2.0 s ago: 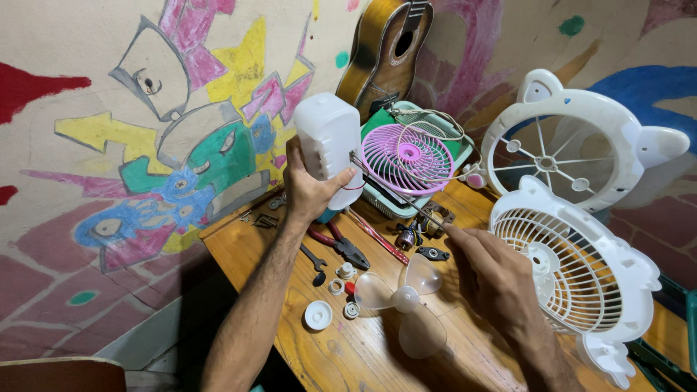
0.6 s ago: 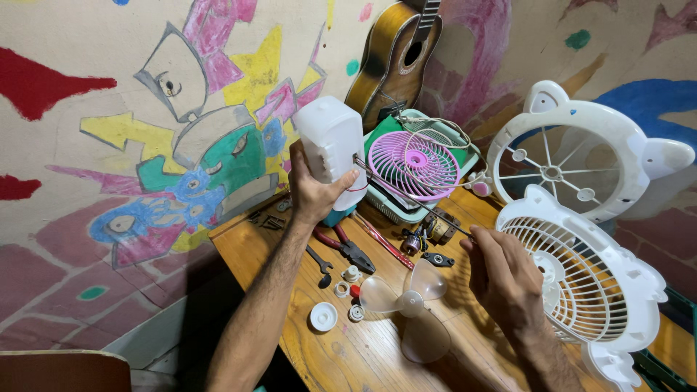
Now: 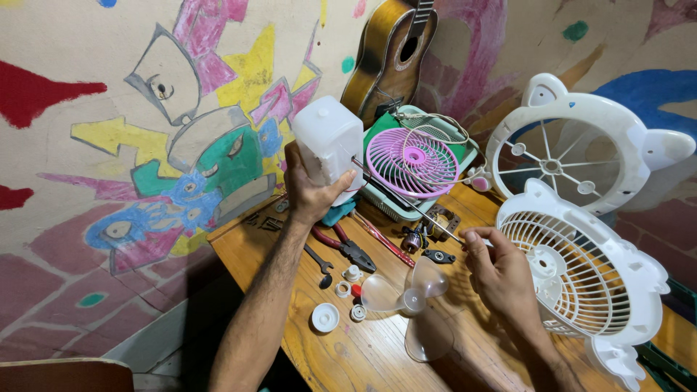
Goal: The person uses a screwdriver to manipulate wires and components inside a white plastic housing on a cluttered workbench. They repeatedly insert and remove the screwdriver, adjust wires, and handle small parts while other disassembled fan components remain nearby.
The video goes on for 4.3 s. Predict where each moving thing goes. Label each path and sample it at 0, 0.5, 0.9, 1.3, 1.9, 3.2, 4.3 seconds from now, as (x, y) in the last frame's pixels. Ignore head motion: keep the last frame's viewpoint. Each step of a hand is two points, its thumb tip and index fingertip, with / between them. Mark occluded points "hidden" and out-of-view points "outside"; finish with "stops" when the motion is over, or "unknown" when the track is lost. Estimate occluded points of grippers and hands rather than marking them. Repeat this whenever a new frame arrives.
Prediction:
long red-handled screwdriver: (430, 220) (415, 216) (419, 223) (421, 227) (421, 217) (425, 219) (433, 224)
left hand: (353, 173)/(314, 141) (339, 165)/(298, 132) (342, 173)/(308, 137) (345, 177)/(313, 138) (342, 173)/(308, 140) (345, 173)/(311, 140) (354, 180)/(322, 137)
right hand: (468, 237)/(463, 241) (451, 254)/(439, 225) (446, 255)/(441, 233) (463, 242)/(442, 248) (468, 256)/(452, 227) (465, 262)/(457, 232) (475, 244)/(465, 254)

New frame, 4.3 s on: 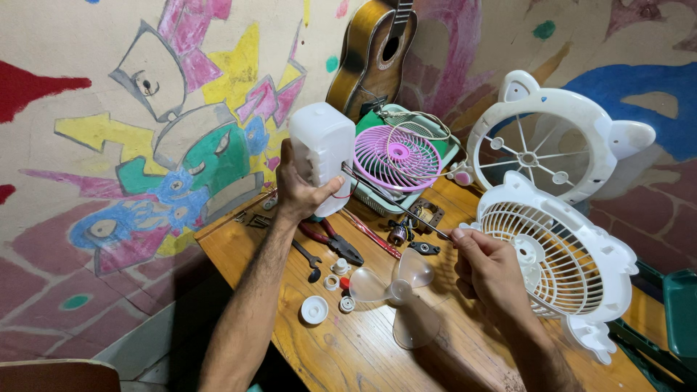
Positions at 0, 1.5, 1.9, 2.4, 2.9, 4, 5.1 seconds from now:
white translucent plastic housing: (323, 156) (323, 159) (334, 162) (371, 180) (467, 265) outside outside
long red-handled screwdriver: (419, 220) (420, 228) (444, 209) (503, 184) (549, 247) outside outside
left hand: (341, 179)/(308, 137) (341, 184)/(312, 141) (351, 182)/(322, 146) (384, 196)/(363, 152) (476, 293)/(450, 208) outside/(588, 345) outside/(609, 358)
right hand: (460, 237)/(452, 248) (462, 242)/(454, 265) (494, 231)/(478, 229) (515, 247)/(495, 235) (509, 301)/(515, 294) outside outside

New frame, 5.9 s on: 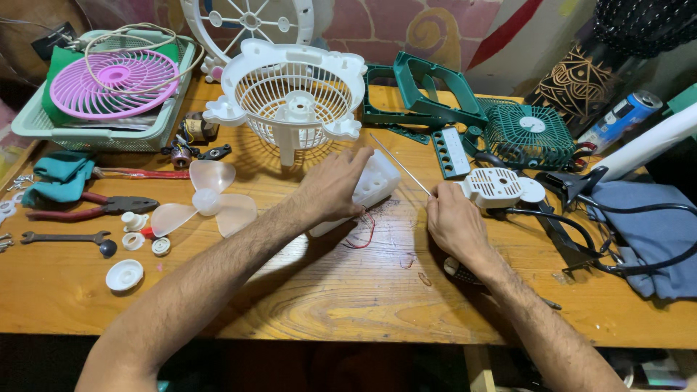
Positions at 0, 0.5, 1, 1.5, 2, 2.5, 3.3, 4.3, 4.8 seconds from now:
white translucent plastic housing: (364, 189) (365, 190) (365, 188) (342, 199) (303, 197) stops
long red-handled screwdriver: (425, 189) (422, 194) (420, 193) (410, 196) (291, 166) stops
red toothbrush: (147, 174) (147, 174) (147, 174) (147, 174) (147, 174) (147, 174) (91, 184) (13, 166) outside
left hand: (356, 208)/(367, 149) (359, 210)/(368, 152) (367, 201)/(371, 154) (327, 224)/(331, 183) (194, 223)/(178, 202) (3, 212)/outside outside outside outside
right hand: (430, 198)/(436, 195) (427, 202)/(433, 197) (430, 204)/(432, 197) (416, 204)/(423, 189) (256, 227)/(259, 211) (110, 210)/(108, 194) (80, 193)/(97, 182) outside outside

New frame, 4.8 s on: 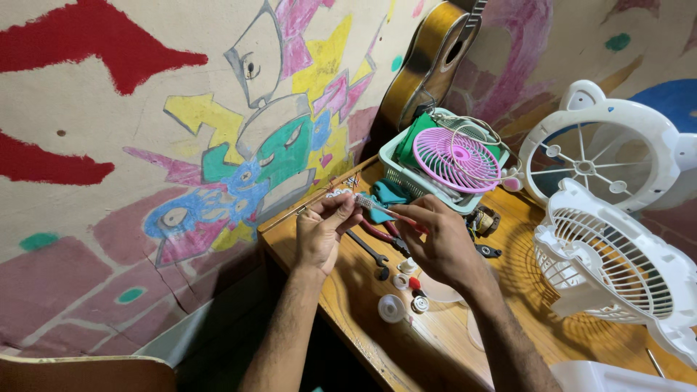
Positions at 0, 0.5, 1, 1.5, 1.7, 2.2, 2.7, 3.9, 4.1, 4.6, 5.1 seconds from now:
red toothbrush: (400, 217) (404, 219) (414, 214) (413, 210) (396, 218) (402, 212) (400, 217) (422, 209) (415, 219) (414, 215) (399, 223)
left hand: (348, 203)/(348, 198) (362, 208)/(361, 199) (362, 205)/(359, 196) (355, 208)/(355, 198) (356, 210)/(357, 195) (348, 204)/(355, 197) (353, 208)/(359, 200) (352, 207)/(357, 202) (355, 210)/(360, 203) (353, 208)/(357, 203) (354, 214)/(352, 202)
right hand: (399, 225)/(392, 209) (402, 227)/(394, 210) (414, 225)/(405, 207) (412, 222)/(406, 205) (395, 229)/(389, 212) (406, 223)/(399, 204) (401, 229)/(393, 212) (415, 219)/(409, 204) (406, 225)/(399, 209) (410, 223)/(403, 209) (394, 232)/(390, 215)

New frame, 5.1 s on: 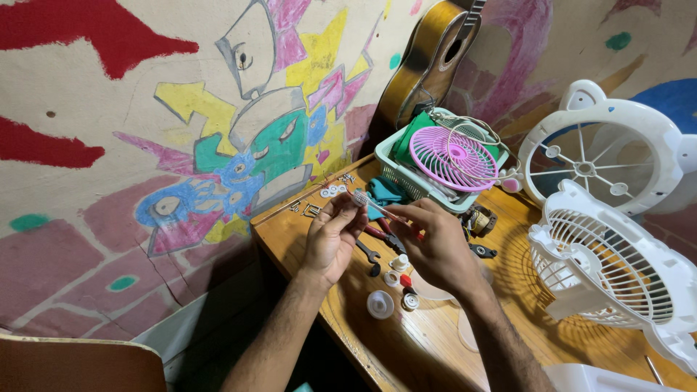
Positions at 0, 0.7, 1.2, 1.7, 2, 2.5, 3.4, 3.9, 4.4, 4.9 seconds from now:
red toothbrush: (396, 219) (404, 217) (401, 218) (416, 215) (417, 212) (409, 208) (398, 218) (404, 221) (410, 224) (410, 224)
small white plastic washer: (358, 199) (357, 196) (357, 198) (360, 201) (361, 198) (358, 201) (368, 208) (388, 219) (425, 243) (528, 293)
left hand: (350, 208)/(349, 196) (346, 202)/(349, 196) (344, 204)/(355, 199) (348, 203)/(359, 203) (348, 201)/(356, 200) (349, 202)/(345, 197) (364, 213)/(361, 202) (382, 222)/(384, 214) (420, 247)/(422, 240) (524, 304)/(523, 298)
right hand: (390, 227)/(386, 210) (402, 225)/(396, 210) (394, 223)/(388, 207) (406, 219)/(400, 206) (406, 216)/(401, 205) (408, 214)/(407, 199) (407, 227)/(403, 223) (390, 219)/(393, 207) (432, 241)/(428, 240) (539, 297)/(527, 292)

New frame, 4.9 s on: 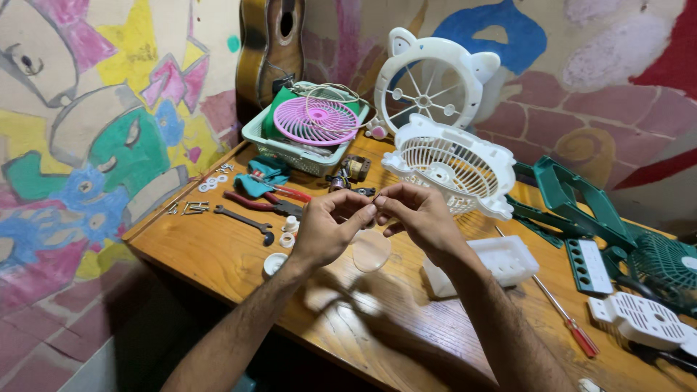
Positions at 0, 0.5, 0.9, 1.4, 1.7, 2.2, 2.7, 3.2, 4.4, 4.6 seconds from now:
small white plastic washer: (376, 201) (432, 203) (463, 211) (500, 208) (517, 200) (536, 184) (545, 172) (530, 170) hidden hidden
left hand: (372, 210)/(373, 207) (428, 208)/(429, 207) (462, 213)/(460, 212) (489, 214)/(487, 213) (506, 204)/(502, 202) (526, 185)/(522, 183) (538, 176)/(535, 168) (554, 174)/(555, 167) (547, 183)/(556, 176) (553, 173)/(555, 165)
right hand: (384, 201)/(378, 202) (457, 200)/(451, 204) (497, 194)/(491, 194) (518, 222)/(523, 197) (530, 207)/(540, 188) (556, 187)/(564, 181) (561, 184)/(552, 195) (561, 174)/(553, 176) (562, 184)/(552, 189) (574, 181)/(569, 171)

